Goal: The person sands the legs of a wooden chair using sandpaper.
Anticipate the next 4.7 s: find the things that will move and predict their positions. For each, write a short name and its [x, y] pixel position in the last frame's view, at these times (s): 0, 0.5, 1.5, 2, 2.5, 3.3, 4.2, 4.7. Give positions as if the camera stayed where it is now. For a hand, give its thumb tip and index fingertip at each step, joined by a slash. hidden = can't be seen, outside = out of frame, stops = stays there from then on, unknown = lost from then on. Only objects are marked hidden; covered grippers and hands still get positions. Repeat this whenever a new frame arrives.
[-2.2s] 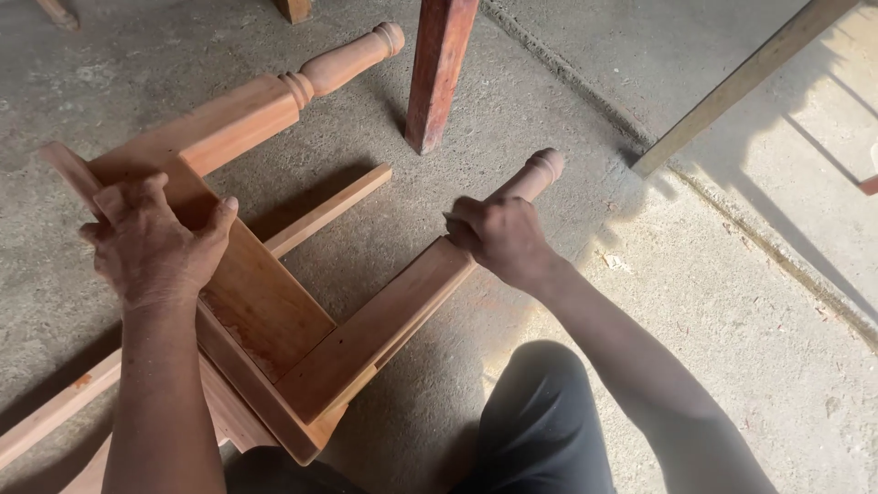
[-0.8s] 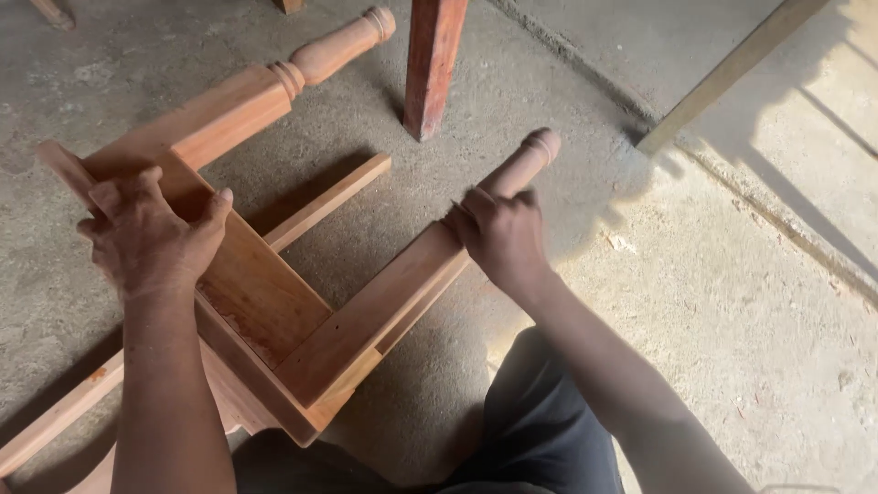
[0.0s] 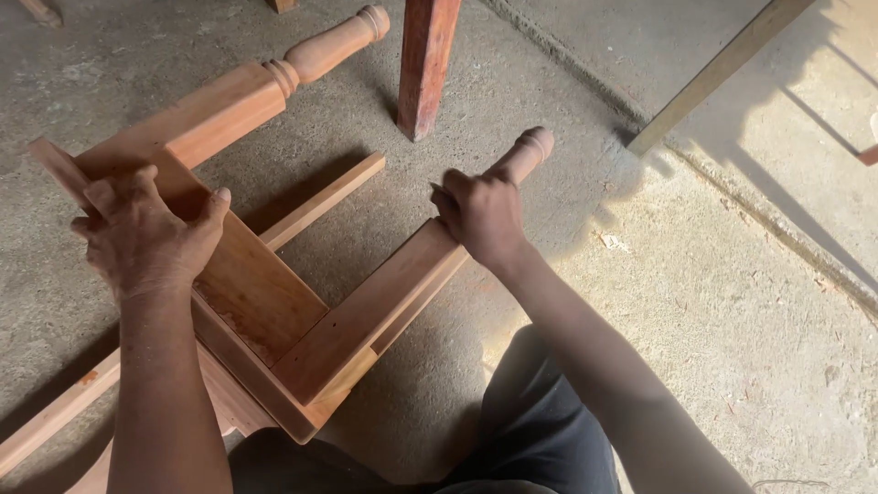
folded piece of sandpaper: [438, 189] [452, 219] [438, 199] [429, 189] [454, 214] [471, 257] [493, 236] [490, 244]
left hand: [226, 203]/[142, 172] [224, 196]/[137, 165] [228, 198]/[143, 165] [227, 195]/[147, 166] [228, 200]/[144, 171] [229, 198]/[153, 165] [241, 193]/[164, 163] [246, 194]/[170, 165]
right hand: [431, 188]/[448, 199] [466, 218]/[483, 230] [435, 204]/[445, 208] [427, 191]/[444, 203] [450, 215]/[470, 227] [471, 266]/[482, 276] [482, 237]/[494, 235] [487, 254]/[499, 264]

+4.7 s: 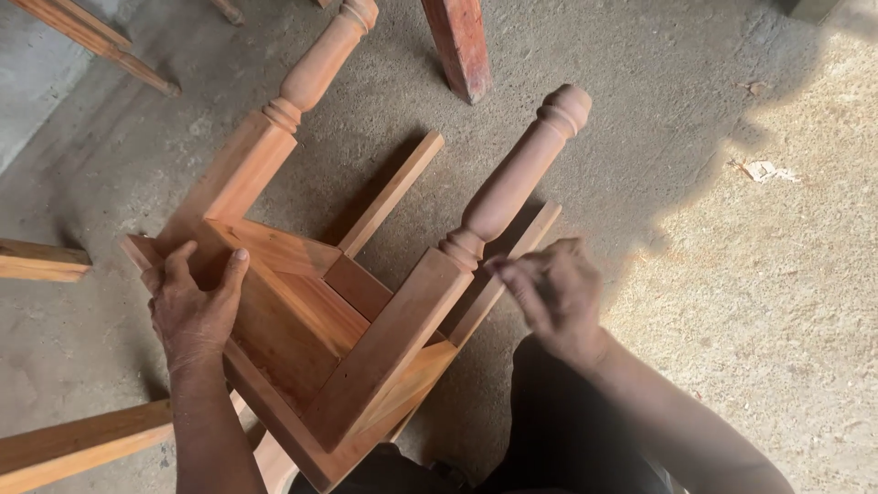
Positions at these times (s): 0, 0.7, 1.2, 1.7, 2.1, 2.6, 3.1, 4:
unfinished wooden chair: [281, 332] [282, 328] [277, 321] [281, 320] [279, 319] [280, 321] [285, 318] [300, 310]
folded piece of sandpaper: [491, 265] [458, 270] [425, 253] [437, 247] [422, 229] [430, 241] [387, 221] [572, 81]
right hand: [486, 279]/[508, 286] [458, 270]/[460, 262] [437, 273]/[432, 254] [441, 261]/[440, 247] [432, 243]/[444, 244] [426, 238]/[445, 242] [423, 232]/[425, 237] [556, 96]/[596, 92]

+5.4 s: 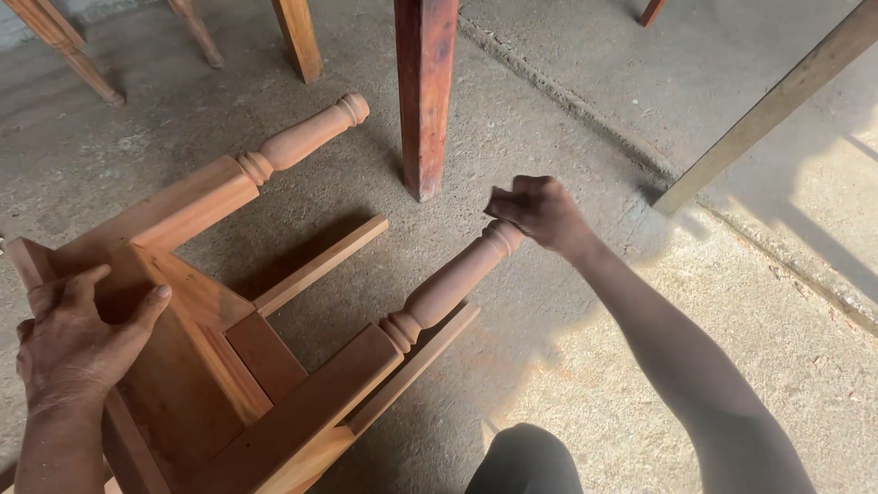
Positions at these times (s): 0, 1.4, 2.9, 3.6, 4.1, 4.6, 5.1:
unfinished wooden chair: [185, 377] [178, 377] [183, 376] [194, 367] [191, 366] [153, 378] [73, 468]
folded piece of sandpaper: [498, 202] [506, 189] [513, 214] [478, 205] [494, 228] [553, 308] [461, 287]
left hand: [166, 301]/[91, 273] [160, 301]/[87, 277] [159, 303]/[89, 272] [170, 297]/[95, 266] [163, 294]/[87, 262] [352, 408]/[347, 316] outside/[281, 414]
right hand: [492, 217]/[511, 216] [506, 199]/[521, 215] [508, 210]/[531, 229] [470, 207]/[491, 208] [489, 231]/[507, 244] [547, 307]/[561, 329] [455, 294]/[488, 303]

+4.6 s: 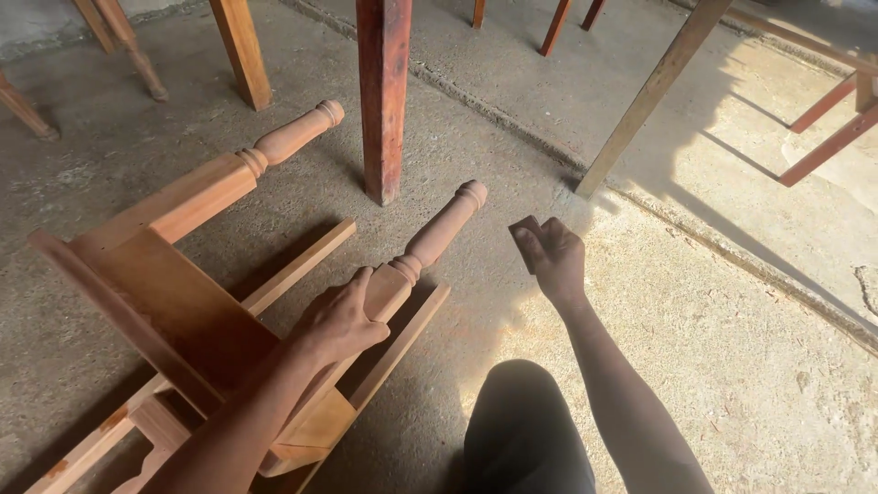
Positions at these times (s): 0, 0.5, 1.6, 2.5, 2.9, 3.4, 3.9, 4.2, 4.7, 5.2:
unfinished wooden chair: [206, 327] [155, 396] [139, 386] [137, 383] [165, 389] [152, 374] [101, 335] [105, 325] [147, 360] [173, 376]
folded piece of sandpaper: [524, 233] [454, 227] [457, 236] [467, 238] [457, 235] [291, 128] [335, 140] [277, 104] [316, 125] [296, 125]
left hand: [380, 333]/[361, 267] [353, 417]/[316, 354] [380, 378]/[364, 326] [371, 375]/[356, 303] [200, 306]/[107, 254] [127, 302]/[50, 284] [94, 283]/[12, 260] [94, 277]/[18, 249] [103, 288]/[35, 285] [117, 271]/outside
right hand: [519, 234]/[532, 249] [450, 233]/[476, 236] [446, 236]/[468, 244] [457, 247]/[476, 257] [444, 236]/[439, 242] [290, 136]/[305, 138] [321, 141]/[342, 153] [271, 103]/[282, 106] [315, 123]/[315, 125] [288, 117]/[301, 123]

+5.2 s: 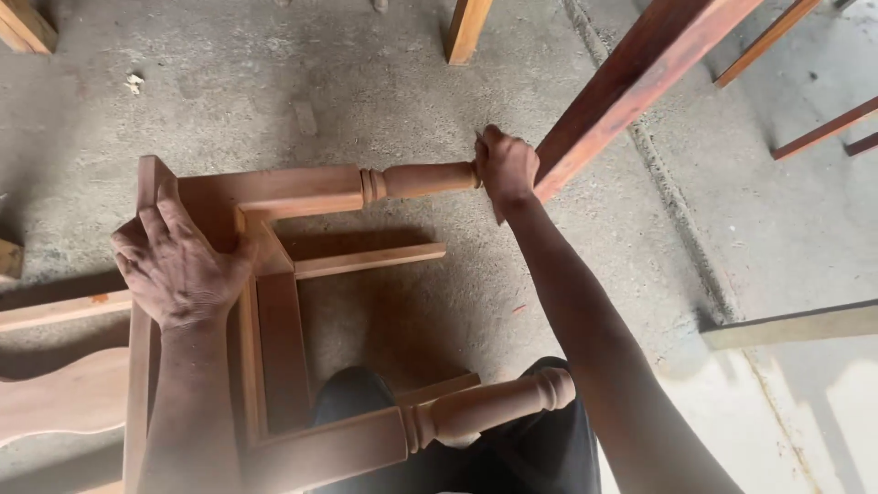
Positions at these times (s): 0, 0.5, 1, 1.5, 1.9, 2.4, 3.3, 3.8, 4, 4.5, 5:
unfinished wooden chair: [244, 343] [243, 352] [240, 345] [242, 336] [248, 341] [249, 329] [259, 310] [257, 298] [259, 305] [257, 340] [274, 314]
folded piece of sandpaper: [480, 148] [479, 166] [480, 140] [482, 158] [525, 219] [498, 178] [486, 148] [514, 173] [498, 167] [505, 191] [508, 168]
left hand: [255, 223]/[161, 185] [237, 228]/[156, 186] [243, 237]/[165, 193] [248, 230]/[175, 194] [260, 238]/[195, 200] [258, 233]/[197, 192] [252, 234]/[200, 204] [251, 240]/[199, 199] [258, 233]/[199, 192] [259, 229]/[200, 198] [275, 220]/[223, 195]
right hand: [478, 137]/[486, 149] [480, 151]/[485, 164] [478, 136]/[486, 148] [474, 148]/[487, 156] [518, 214]/[523, 210] [498, 165]/[502, 169] [487, 147]/[483, 157] [503, 171]/[502, 171] [494, 162]/[500, 174] [503, 187]/[509, 184] [499, 158]/[506, 156]

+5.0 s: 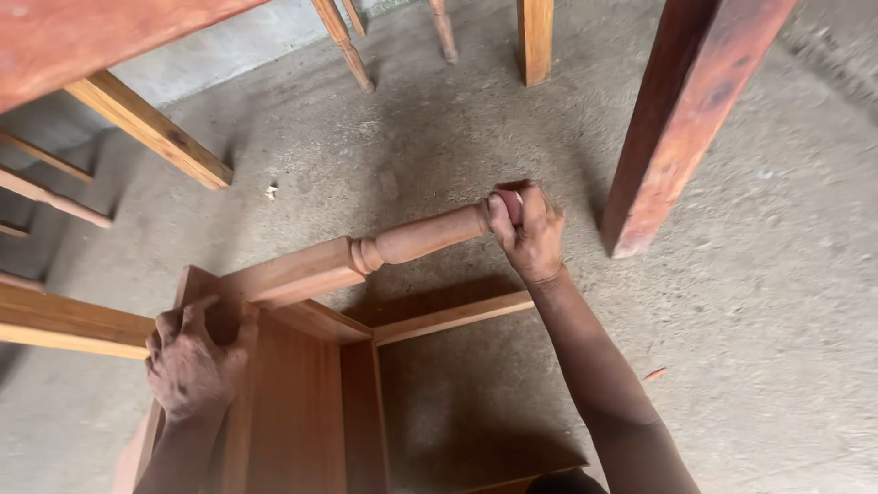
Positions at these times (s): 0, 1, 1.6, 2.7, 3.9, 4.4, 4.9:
unfinished wooden chair: [258, 412] [262, 399] [259, 406] [258, 410] [255, 433] stops
folded piece of sandpaper: [509, 203] [507, 203] [509, 204] [494, 160] [495, 201] [495, 174] [478, 162]
left hand: [253, 313]/[209, 296] [259, 313]/[213, 298] [256, 312]/[209, 298] [258, 316]/[213, 303] [253, 316]/[208, 311] [254, 317]/[210, 316] [255, 319]/[208, 308]
right hand: [492, 193]/[504, 189] [499, 189]/[507, 183] [497, 182]/[503, 185] [490, 164]/[495, 175] [488, 174]/[497, 182] [491, 170]/[497, 168] [481, 166]/[488, 180]

